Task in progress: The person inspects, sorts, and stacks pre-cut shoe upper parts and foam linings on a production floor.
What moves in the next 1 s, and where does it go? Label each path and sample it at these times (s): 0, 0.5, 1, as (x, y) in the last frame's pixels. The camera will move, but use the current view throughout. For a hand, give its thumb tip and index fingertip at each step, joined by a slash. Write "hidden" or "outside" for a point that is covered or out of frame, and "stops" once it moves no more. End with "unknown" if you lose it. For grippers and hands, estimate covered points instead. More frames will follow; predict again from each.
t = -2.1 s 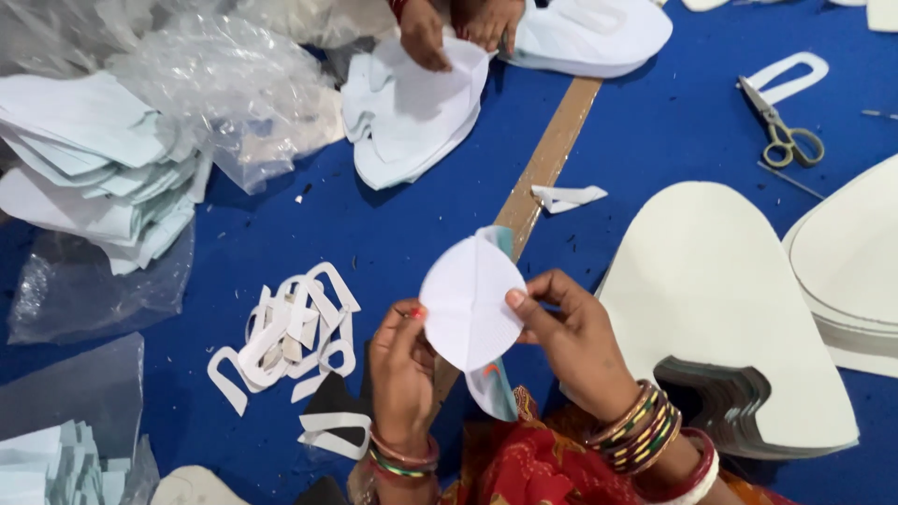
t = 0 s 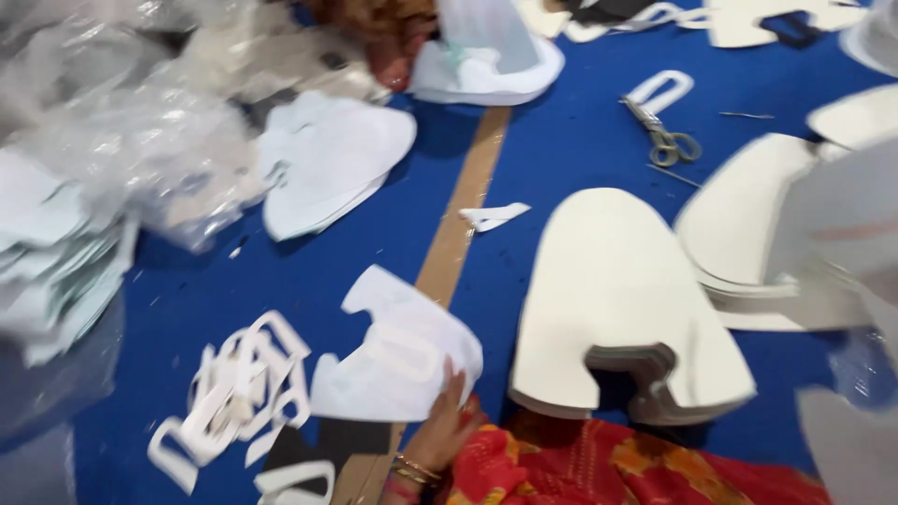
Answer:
white fabric shoe upper: (400, 351) (380, 345) (424, 356)
left hand: (482, 417)/(458, 365) (480, 423)/(458, 344) (513, 407)/(481, 320)

